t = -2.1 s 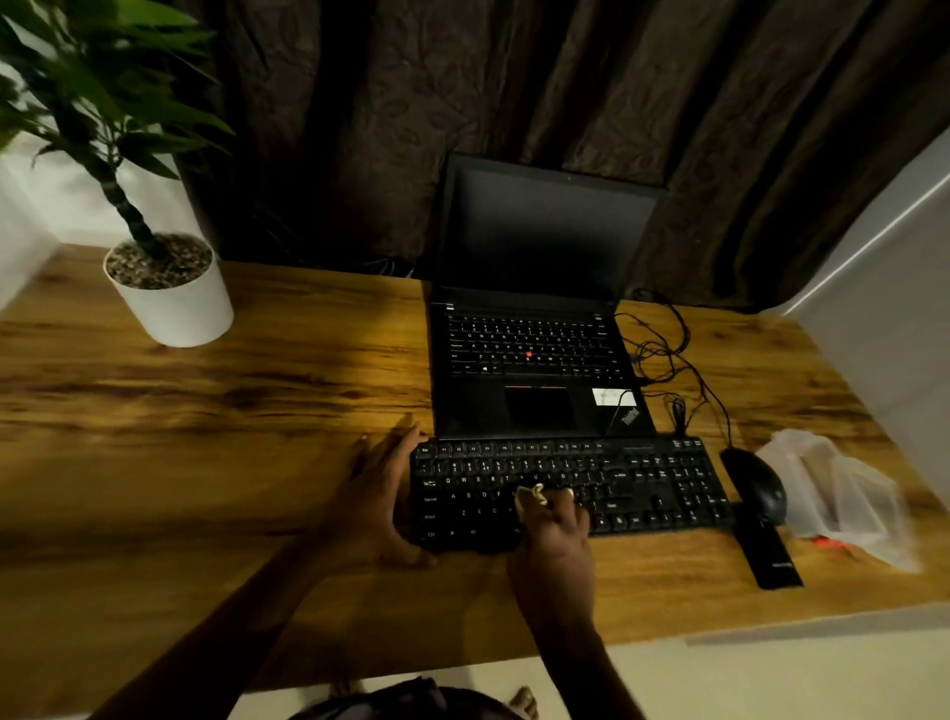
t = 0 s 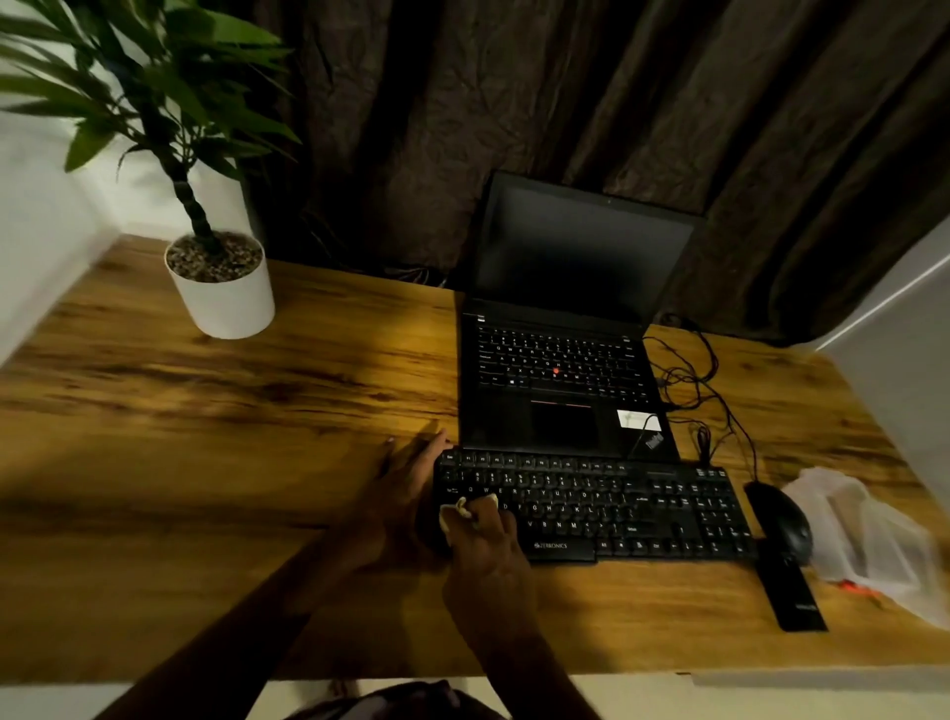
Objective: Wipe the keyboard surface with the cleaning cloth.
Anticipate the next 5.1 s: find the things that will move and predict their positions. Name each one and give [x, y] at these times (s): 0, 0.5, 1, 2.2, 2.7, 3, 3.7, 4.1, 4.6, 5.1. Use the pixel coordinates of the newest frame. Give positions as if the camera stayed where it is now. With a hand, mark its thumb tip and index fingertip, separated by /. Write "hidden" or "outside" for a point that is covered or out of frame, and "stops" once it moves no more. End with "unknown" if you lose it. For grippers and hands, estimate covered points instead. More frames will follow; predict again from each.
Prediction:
small yellow cleaning cloth: [463, 508] [491, 516] [518, 525] [555, 531] [578, 532] [622, 528] [633, 532] [669, 534] [646, 554] [627, 560]

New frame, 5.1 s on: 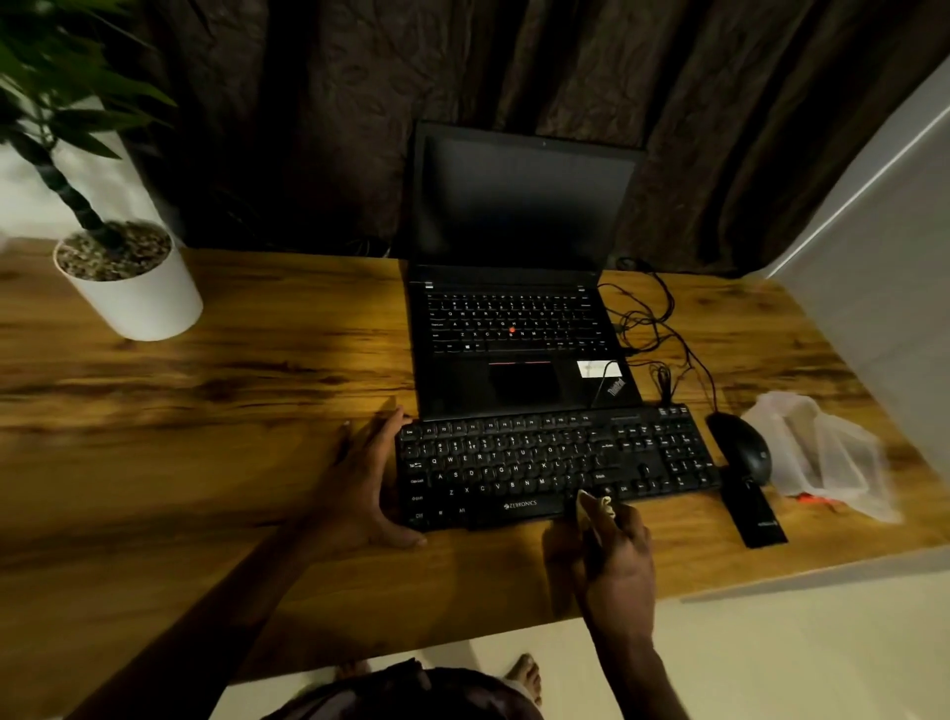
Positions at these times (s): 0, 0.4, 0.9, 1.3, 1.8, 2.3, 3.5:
small yellow cleaning cloth: [597, 506] [582, 507] [626, 497] [637, 498] [615, 501] [599, 500] [514, 515]
right hand: [580, 565]/[581, 500] [566, 563]/[566, 498] [602, 547]/[608, 495] [613, 549]/[624, 498] [595, 556]/[601, 496] [577, 560]/[584, 495] [508, 557]/[491, 516]

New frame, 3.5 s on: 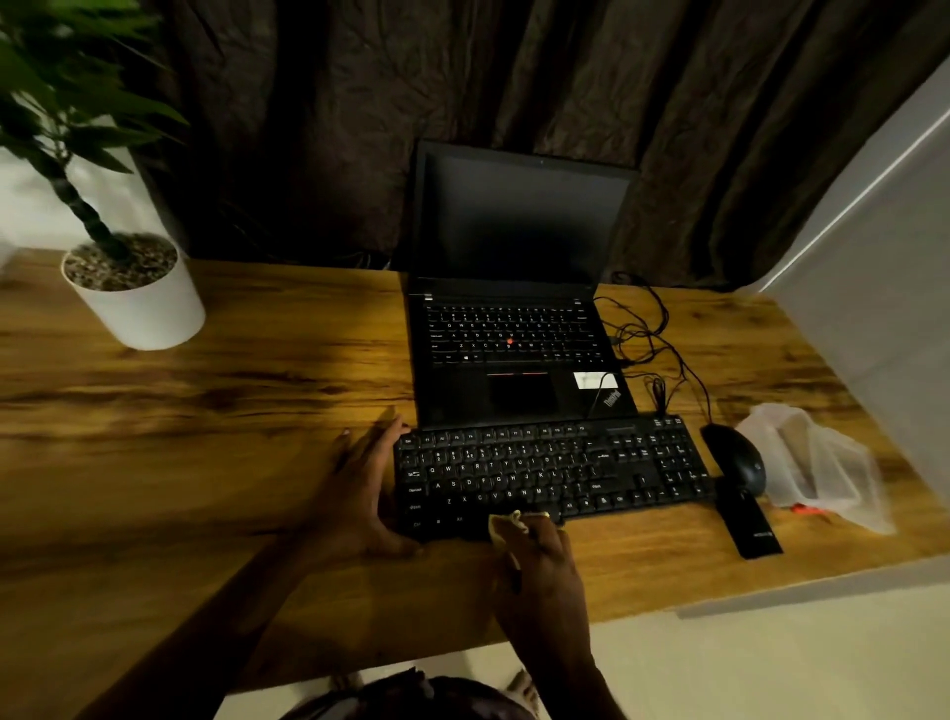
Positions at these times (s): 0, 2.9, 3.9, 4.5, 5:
small yellow cleaning cloth: [512, 524] [459, 509] [605, 445] [635, 444] [647, 442]
left hand: [434, 553]/[400, 410] [433, 549]/[397, 410] [549, 523]/[510, 437] [571, 521]/[541, 470] [567, 528]/[544, 474]
right hand: [506, 566]/[489, 525] [461, 551]/[438, 533] [605, 467]/[593, 453] [635, 455]/[623, 441] [643, 468]/[636, 445]

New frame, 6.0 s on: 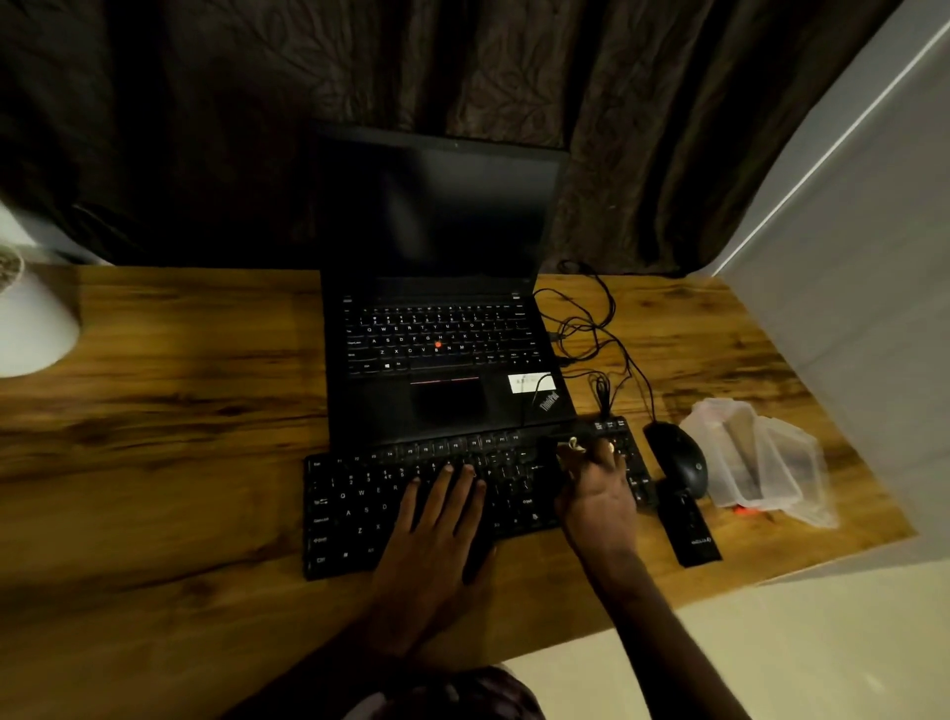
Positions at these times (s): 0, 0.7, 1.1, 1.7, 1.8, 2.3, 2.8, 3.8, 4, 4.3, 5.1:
small yellow cleaning cloth: [574, 448] [574, 449] [563, 452] [587, 453] [601, 452] [596, 463] [589, 464] [583, 467] [601, 464] [574, 468] [582, 494]
left hand: [497, 547]/[471, 495] [494, 542]/[468, 495] [495, 545]/[470, 492] [493, 546]/[472, 488] [492, 546]/[471, 488] [486, 562]/[471, 487] [491, 548]/[471, 488] [477, 557]/[470, 485] [486, 560]/[471, 486] stops
right hand: [566, 488]/[567, 453] [572, 487]/[564, 446] [554, 495]/[547, 451] [582, 493]/[580, 455] [597, 489]/[601, 461] [588, 503]/[580, 465] [579, 511]/[577, 477] [577, 525]/[574, 490] [593, 500]/[592, 469] [573, 512]/[561, 479] [586, 526]/[579, 497]

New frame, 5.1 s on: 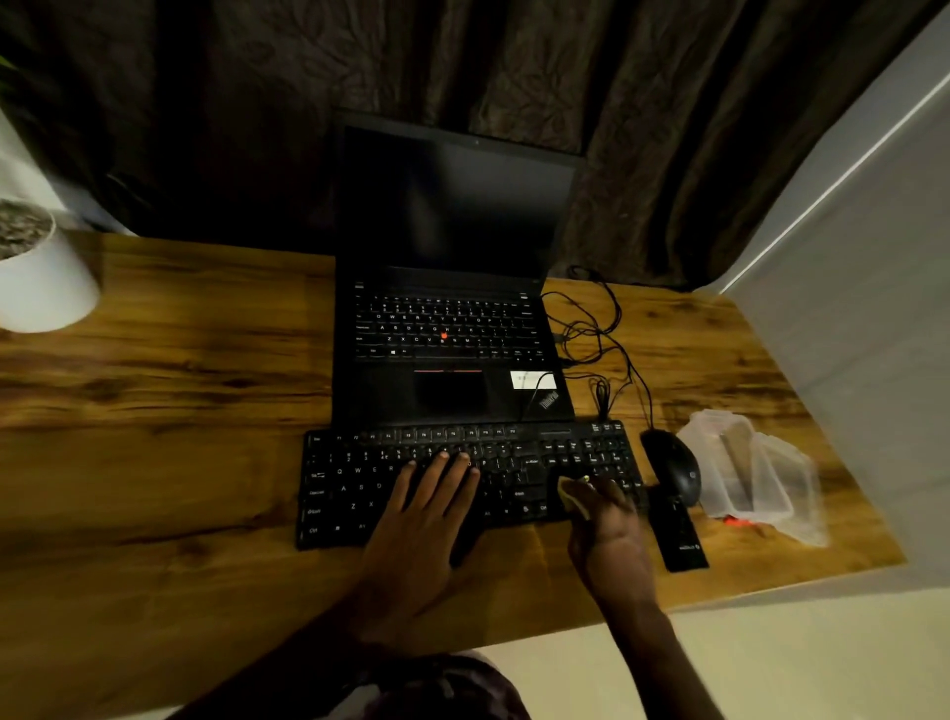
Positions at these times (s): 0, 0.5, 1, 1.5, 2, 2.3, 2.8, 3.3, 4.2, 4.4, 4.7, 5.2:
small yellow cleaning cloth: [574, 491] [581, 499] [593, 496] [592, 489] [578, 500] [591, 504] [586, 509] [599, 512] [616, 507] [578, 516] [619, 508] [646, 505]
right hand: [577, 523]/[572, 495] [581, 540]/[587, 507] [582, 560]/[598, 529] [592, 537]/[591, 502] [580, 542]/[579, 515] [586, 547]/[581, 513] [581, 549]/[573, 509] [584, 556]/[587, 517] [599, 552]/[605, 524] [573, 553]/[561, 514] [605, 542]/[609, 517] [640, 535]/[630, 506]

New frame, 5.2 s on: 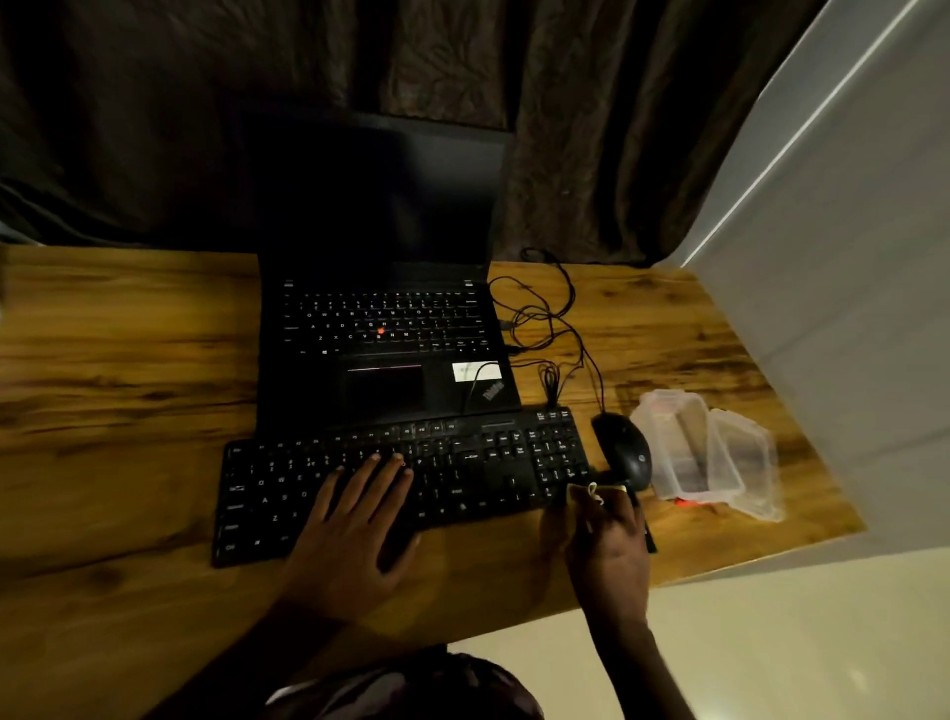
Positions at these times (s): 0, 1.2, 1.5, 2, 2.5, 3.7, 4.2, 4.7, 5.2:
small yellow cleaning cloth: [591, 493] [580, 498] [583, 496] [592, 494] [584, 491] [556, 480] [556, 480] [563, 483] [545, 482]
right hand: [584, 524]/[575, 495] [566, 530]/[562, 497] [572, 526]/[566, 494] [583, 527]/[575, 490] [576, 516]/[570, 489] [555, 505]/[544, 484] [547, 501]/[541, 485] [553, 501]/[549, 484] [538, 499]/[532, 482]

